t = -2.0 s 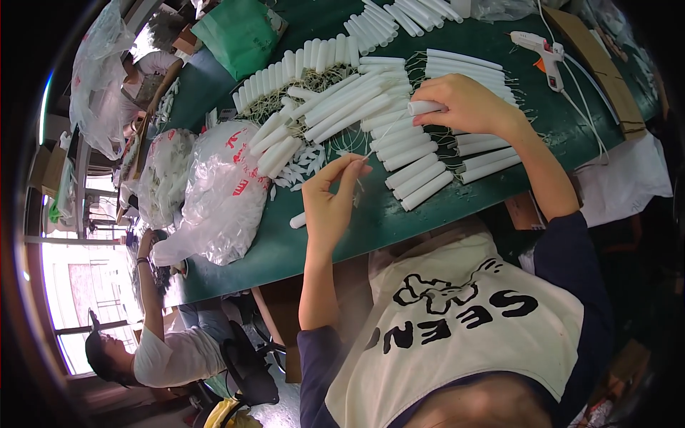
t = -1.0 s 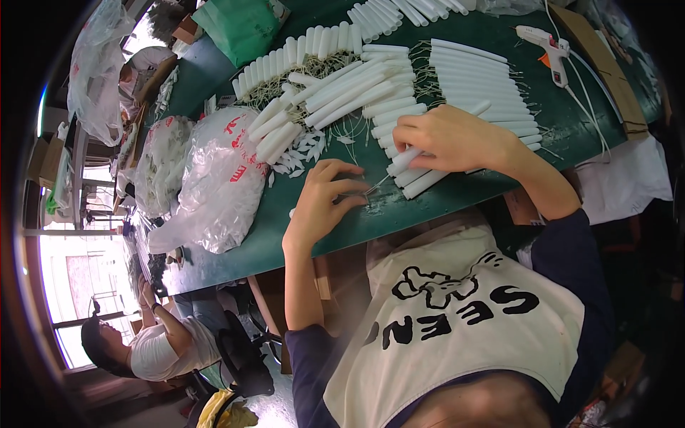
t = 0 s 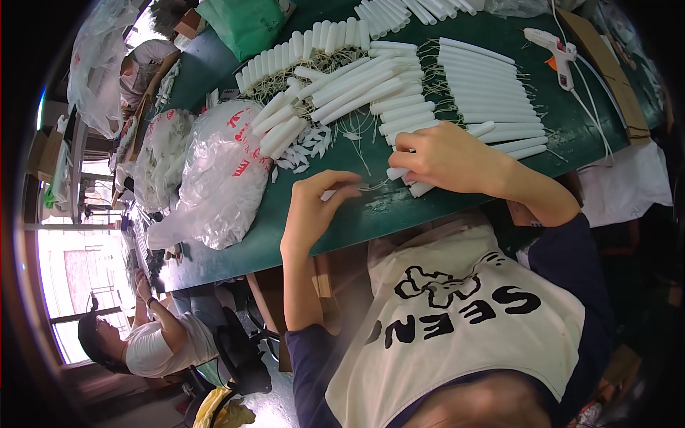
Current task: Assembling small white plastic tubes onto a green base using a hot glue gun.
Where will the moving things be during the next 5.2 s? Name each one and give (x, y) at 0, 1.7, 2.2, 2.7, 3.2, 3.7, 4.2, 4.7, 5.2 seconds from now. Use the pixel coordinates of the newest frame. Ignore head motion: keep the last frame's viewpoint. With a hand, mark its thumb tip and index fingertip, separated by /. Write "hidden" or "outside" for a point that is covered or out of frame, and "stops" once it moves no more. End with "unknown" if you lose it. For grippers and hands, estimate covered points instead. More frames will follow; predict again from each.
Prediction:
long white plastic tube: (441, 150) (418, 141) (414, 141) (407, 134) (340, 78) (348, 76) stops
short white tube with wire: (332, 194) (330, 188) (336, 186) (338, 182) (272, 121) stops
left hand: (352, 190)/(355, 178) (350, 176)/(340, 148) (360, 196)/(329, 151) (346, 192)/(339, 170) (278, 133)/(273, 122) (279, 140)/(277, 131) (301, 154)/(302, 147) (310, 156)/(311, 150) (315, 146)/(317, 139)
right hand: (411, 178)/(405, 164) (390, 163)/(381, 147) (386, 162)/(378, 150) (380, 152)/(369, 138) (328, 89)/(319, 76) (336, 67)/(327, 58) (396, 27)/(392, 23) (401, 33)/(401, 31) outside

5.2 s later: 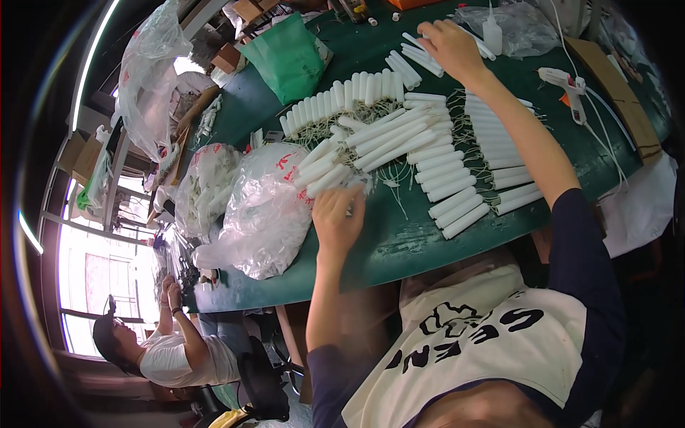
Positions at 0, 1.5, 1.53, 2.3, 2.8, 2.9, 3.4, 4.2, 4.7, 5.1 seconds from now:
long white plastic tube: (445, 48) (492, 121) (490, 121) (498, 132) (497, 138) (499, 138) (504, 121) (480, 169) (479, 198) (485, 192)
short white tube with wire: hidden (322, 79) (319, 81) (369, 100) stops
short white tube with wire: hidden hidden hidden hidden (287, 125) (287, 123) (232, 45) (365, 234) (348, 237) (347, 229)
left hand: (358, 191)/(360, 184) (330, 85)/(319, 85) (330, 86)/(319, 86) (328, 93)/(323, 98) (303, 119)/(292, 128) (301, 118)/(291, 128) (251, 58)/(255, 66) (369, 238)/(360, 226) (355, 239)/(351, 225) (439, 225)/(441, 208)
right hand: (424, 39)/(426, 32) (464, 135)/(472, 112) (464, 135)/(473, 112) (474, 147)/(478, 128) (481, 149)/(483, 134) (483, 149)/(484, 134) (477, 127)/(479, 122) (456, 193)/(482, 176) (457, 225)/(455, 206) (463, 215)/(463, 196)

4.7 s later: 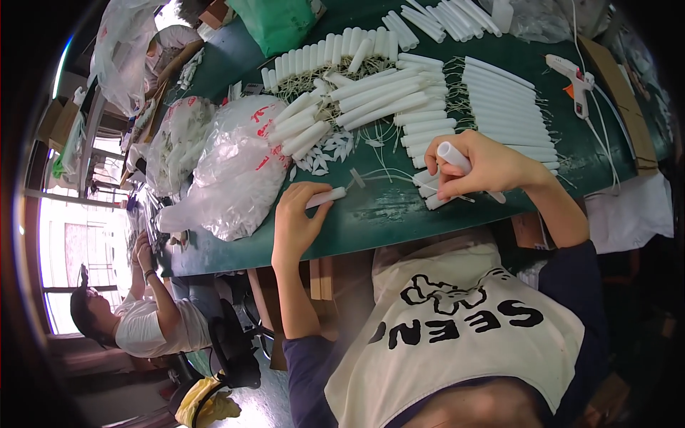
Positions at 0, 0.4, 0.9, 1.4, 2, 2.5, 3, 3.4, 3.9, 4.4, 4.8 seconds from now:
long white plastic tube: (469, 170) (477, 164) (489, 145) (465, 162) (461, 168) (460, 177) (458, 169) (438, 159) (428, 148) (431, 151) (429, 161)
short white tube with wire: (322, 198) (322, 189) (322, 189) (322, 189) (322, 189) (322, 189) (339, 186) (330, 188) (344, 187) stops
left hand: (330, 200)/(327, 185) (423, 193)/(427, 175) (395, 158)/(394, 147) (412, 181)/(412, 154) (372, 194)/(378, 180) (371, 191)/(371, 181) (359, 183)/(357, 170) (356, 178)/(354, 167) (368, 178)/(369, 166) (364, 175)/(365, 166) (362, 174)/(361, 167)
right hand: (442, 195)/(442, 174) (451, 185)/(452, 165) (455, 158)/(472, 139) (432, 175)/(439, 152) (423, 180)/(423, 162) (424, 195)/(424, 181) (420, 178)/(418, 163) (402, 170)/(399, 156) (401, 162)/(394, 152) (403, 168)/(400, 155) (399, 175)/(398, 160)

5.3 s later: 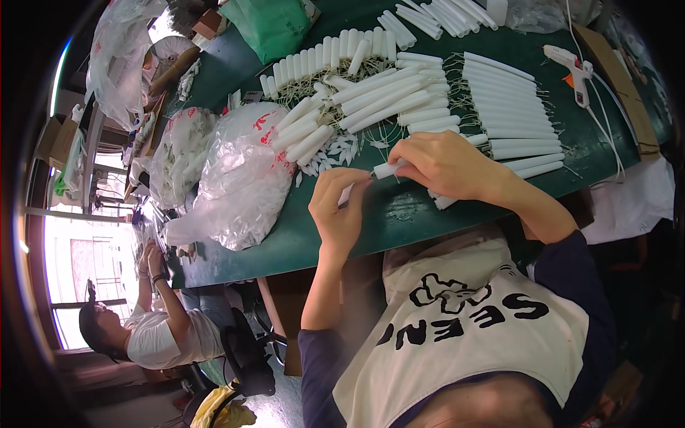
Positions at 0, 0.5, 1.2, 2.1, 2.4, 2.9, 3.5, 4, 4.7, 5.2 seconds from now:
long white plastic tube: (430, 155) (431, 153) (429, 151) (419, 149) (382, 91) (358, 85) (369, 76) stops
short white tube with wire: (346, 195) (347, 194) (353, 192) (349, 186) (299, 131) (296, 116) (327, 160) stops
short white tube with wire: hidden hidden hidden hidden hidden (265, 86) (276, 76) (259, 55) (245, 43) (230, 58)
left hand: (364, 179)/(362, 174) (363, 177)/(363, 172) (364, 176)/(363, 168) (354, 190)/(344, 172) (307, 138)/(302, 123) (290, 106)/(293, 102) (284, 75)/(273, 82) (267, 61)/(258, 68) (260, 49)/(255, 53) (247, 59)/(244, 57)
right hand: (402, 174)/(398, 160) (406, 167)/(399, 154) (405, 169)/(396, 153) (398, 162)/(390, 149) (371, 103)/(360, 89) (350, 84)/(339, 78) (398, 87)/(393, 84) (417, 103)/(412, 100) (331, 263)/(301, 240) (303, 253)/(289, 210)

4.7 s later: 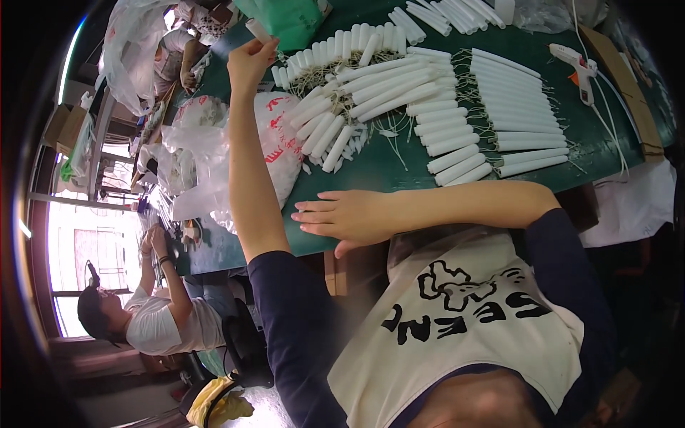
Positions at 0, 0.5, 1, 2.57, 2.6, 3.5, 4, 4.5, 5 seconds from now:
short white tube with wire: (260, 32) (245, 46) (235, 43) (283, 73) (283, 72) (242, 45) (218, 10) (340, 32) (354, 165)
left hand: (274, 38)/(270, 43) (262, 48)/(259, 46) (257, 43)/(255, 43) (298, 73)/(290, 84) (302, 71)/(294, 83) (248, 41)/(241, 46) (231, 13)/(224, 18) (338, 45)/(319, 25) (354, 172)/(352, 146)
right hand: (338, 249)/(308, 225) (310, 239)/(297, 197) (317, 232)/(305, 188) (367, 238)/(354, 204) (369, 236)/(357, 202) (370, 243)/(360, 212) (370, 238)/(356, 206) (425, 71)/(420, 60) (444, 116)/(443, 113)

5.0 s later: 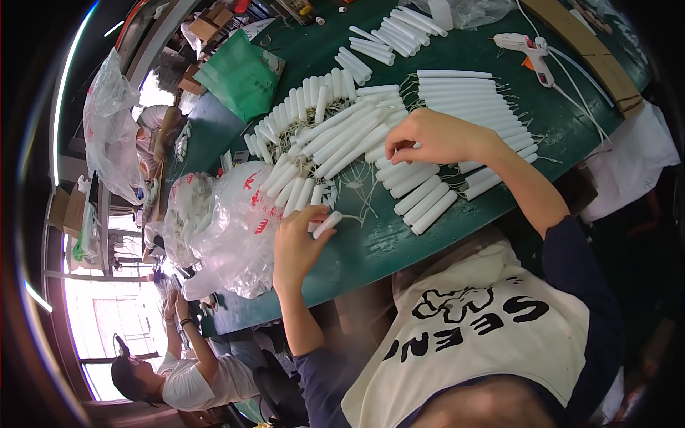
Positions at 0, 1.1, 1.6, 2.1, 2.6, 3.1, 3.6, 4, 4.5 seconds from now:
long white plastic tube: hidden (394, 44) (397, 32) (460, 116) (443, 154) (423, 172) (424, 173) (418, 173) (410, 176)
left hand: (332, 227)/(324, 205) (368, 182)/(370, 176) (360, 180)/(362, 174) (364, 177)/(364, 170) (382, 194)/(375, 176) (384, 219)/(378, 213) (376, 220)/(373, 214) (368, 218)/(365, 211) (358, 220)/(355, 213)
right hand: (397, 157)/(397, 153) (387, 63)/(392, 54) (383, 38)/(388, 24) (432, 143)/(427, 125) (414, 182)/(405, 169) (400, 205)/(392, 192) (401, 203)/(392, 191) (399, 204)/(390, 194) (388, 199)/(377, 192)

